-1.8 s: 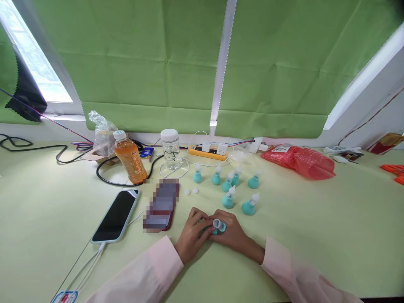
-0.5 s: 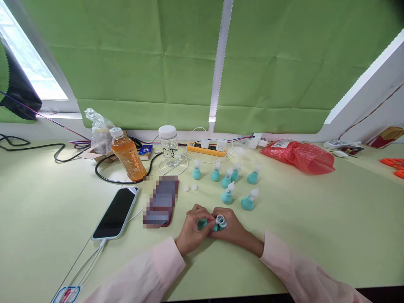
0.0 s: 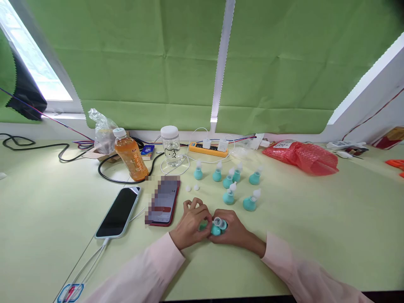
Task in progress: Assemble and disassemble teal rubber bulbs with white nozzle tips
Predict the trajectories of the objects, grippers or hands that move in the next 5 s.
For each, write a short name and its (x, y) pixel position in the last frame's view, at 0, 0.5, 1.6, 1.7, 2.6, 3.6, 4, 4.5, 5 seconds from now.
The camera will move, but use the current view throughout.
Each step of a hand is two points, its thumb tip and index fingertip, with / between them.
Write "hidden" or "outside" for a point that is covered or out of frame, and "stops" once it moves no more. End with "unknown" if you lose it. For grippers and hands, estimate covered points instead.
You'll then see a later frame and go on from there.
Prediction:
teal rubber bulb: (213, 228) (211, 227) (213, 231) (213, 233) (214, 240) (217, 216) (213, 213) (206, 193) (204, 194)
teal rubber bulb: (223, 226) (225, 226) (224, 234) (224, 236) (228, 243) (230, 224) (227, 222) (230, 222) (224, 229)
clear plastic nozzle connector: hidden (197, 226) (200, 227) (200, 228) (193, 220) (194, 202) stops
clear plastic nozzle connector: (218, 222) (221, 223) (220, 231) (220, 234) (233, 246) (229, 219) (225, 218) (229, 216) (222, 222)
left hand: (207, 219)/(209, 222) (189, 205)/(188, 210) (207, 222)/(201, 230) (206, 222)/(200, 232) (194, 200)/(195, 221) (194, 206)/(197, 198) (198, 207)/(199, 199) (209, 194)/(207, 189) (226, 219)/(219, 212)
right hand: (212, 233)/(215, 229) (211, 234)/(213, 227) (210, 242)/(205, 231) (210, 244)/(205, 233) (212, 245)/(206, 237) (214, 222)/(212, 210) (213, 219)/(211, 207) (217, 219)/(217, 206) (218, 231)/(219, 220)

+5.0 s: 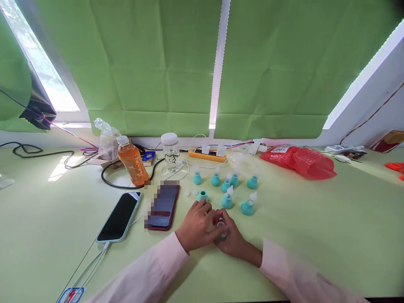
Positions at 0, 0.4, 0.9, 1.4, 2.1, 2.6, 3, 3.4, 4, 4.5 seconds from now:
teal rubber bulb: (222, 232) (220, 231) (219, 240) (220, 233) (212, 223) (203, 213) (202, 208) stops
teal rubber bulb: (227, 202) (227, 202) (227, 202) (227, 202) (227, 202) (227, 202) (227, 202) (225, 202) (216, 243) (209, 235)
clear plastic nozzle connector: (220, 226) (211, 224) (212, 233) (186, 193) stops
clear plastic nozzle connector: (229, 196) (229, 196) (229, 196) (229, 196) (229, 196) (229, 196) (229, 196) (226, 209) (221, 232) (218, 223)
white nozzle tip: (230, 191) (230, 191) (230, 191) (230, 191) (230, 191) (230, 191) (230, 191) (228, 196) (225, 204) (223, 211)
left hand: (223, 222)/(217, 215) (218, 224)/(211, 230) (220, 224)/(204, 235) (191, 194)/(185, 200) (181, 200)/(182, 197) (183, 198)/(185, 192) (191, 196)/(192, 192) (200, 207)/(203, 203) (223, 243)/(223, 235) (218, 235)/(218, 236)
right hand: (216, 235)/(218, 224) (213, 235)/(214, 232) (211, 240)/(220, 247) (216, 240)/(216, 236) (210, 230)/(210, 219) (204, 219)/(201, 207) (204, 215)/(203, 202) (220, 200)/(219, 190) (224, 229)/(218, 226) (216, 205)/(223, 214)

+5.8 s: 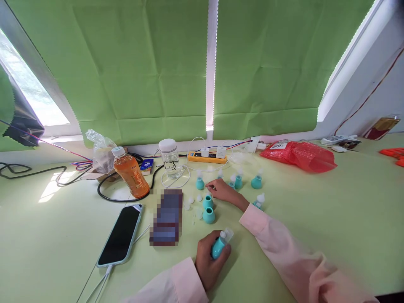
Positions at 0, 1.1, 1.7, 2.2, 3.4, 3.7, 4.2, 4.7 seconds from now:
teal rubber bulb: (218, 248) (215, 237) (230, 242) (230, 239) (231, 238) (229, 253) (231, 255) (222, 198)
clear plastic nozzle connector: (226, 236) (208, 225) (217, 222) (218, 219) (217, 222) (218, 248) (209, 240) (211, 231)
left hand: (227, 245)/(226, 240) (213, 233)/(211, 222) (216, 227)/(214, 224) (214, 229)/(220, 226) (193, 209)/(195, 207) (218, 239)/(212, 245) (217, 228)/(207, 248) (215, 232)/(215, 227)
right hand: (209, 188)/(206, 191) (217, 242)/(210, 233) (226, 230)/(224, 235) (227, 228)/(223, 232) (224, 234)/(225, 234) (224, 257)/(222, 256) (221, 265)/(222, 264) (220, 201)/(218, 194)

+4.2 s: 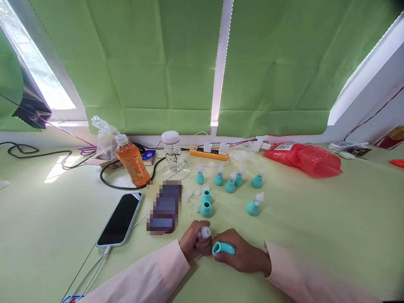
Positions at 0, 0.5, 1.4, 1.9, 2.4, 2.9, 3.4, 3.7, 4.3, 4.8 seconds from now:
teal rubber bulb: (224, 248) (221, 193) (216, 191) stops
teal rubber bulb: (252, 208) (252, 208) (252, 208) (253, 207) (253, 208) (244, 219) (230, 242) (234, 235) (232, 231) (226, 232)
clear plastic nozzle connector: (205, 232) (207, 224) (211, 220) (196, 205) (197, 206) hidden hidden hidden hidden hidden
clear plastic nozzle connector: (257, 203) (257, 203) (257, 203) (257, 202) (255, 203) (239, 213) (219, 238) (226, 230) (223, 225) (215, 221)
white nozzle tip: (259, 198) (259, 198) (259, 198) (260, 197) (256, 198) (234, 207) (203, 227) (193, 201) hidden hidden
left hand: (213, 221)/(202, 239) (211, 225)/(211, 221) (211, 225)/(214, 216) (192, 204)/(191, 198) (191, 200)/(197, 192) (201, 217)/(202, 208) (205, 213)/(201, 237) (193, 207)/(191, 203) (184, 211)/(191, 207) (218, 228)/(214, 230)
right hand: (214, 256)/(215, 256) (219, 197)/(217, 189) (225, 209)/(223, 194) (249, 204)/(260, 192) (249, 206)/(251, 196) (239, 217)/(233, 205) (220, 244)/(218, 241) (226, 237)/(225, 228) (223, 232)/(223, 225) (214, 233)/(218, 225)

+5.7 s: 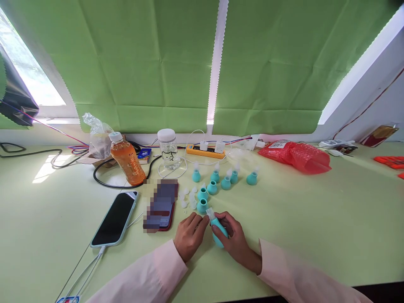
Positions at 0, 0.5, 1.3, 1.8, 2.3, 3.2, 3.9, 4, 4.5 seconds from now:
teal rubber bulb: (219, 232) (223, 234) (223, 228) (218, 237) (228, 204) (214, 197) stops
teal rubber bulb: (225, 183) (225, 183) (225, 183) (225, 183) (225, 183) (225, 183) (230, 186) (234, 192) (221, 225)
clear plastic nozzle connector: (211, 214) (211, 218) (210, 219) (205, 221) (200, 223) (191, 210) hidden hidden hidden
white nozzle tip: (229, 173) (229, 173) (229, 173) (229, 173) (229, 173) (229, 173) (237, 179) (234, 187) (201, 219)
left hand: (205, 223)/(210, 220) (206, 219)/(207, 222) (188, 203)/(191, 201) (212, 225)/(200, 242) (207, 224)/(202, 222) (196, 213)/(192, 206) (190, 209)/(191, 206) (189, 209)/(190, 204) (202, 217)/(201, 222)
right hand: (213, 226)/(215, 222) (217, 227)/(217, 222) (215, 234)/(217, 222) (212, 247)/(212, 231) (223, 208)/(222, 200) (227, 187)/(234, 178) (231, 188)/(236, 182) (231, 195)/(237, 188) (214, 228)/(210, 218)

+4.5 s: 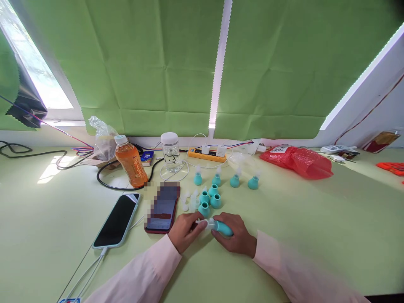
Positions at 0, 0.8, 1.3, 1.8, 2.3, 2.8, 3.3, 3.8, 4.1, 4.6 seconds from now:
teal rubber bulb: (223, 228) (226, 225) (224, 225) (219, 233) (218, 233) (217, 234) (216, 236) (218, 231) (218, 233) (219, 230)
white nozzle tip: (203, 222) (186, 203) (178, 210) stops
left hand: (204, 220)/(203, 226) (189, 203)/(189, 195) (205, 221)/(208, 211) (209, 221)/(209, 221) (207, 219)/(209, 220) (208, 219)/(208, 222) (209, 223)/(204, 226) (206, 220)/(206, 216) (208, 221)/(211, 219) (202, 225)/(203, 227)
right hand: (215, 231)/(212, 222) (216, 229)/(219, 221) (215, 222)/(212, 220) (217, 216)/(209, 227) (217, 216)/(210, 226) (216, 218)/(211, 228) (215, 222)/(210, 231) (218, 218)/(211, 223) (217, 218)/(209, 225) (214, 226)/(211, 226)

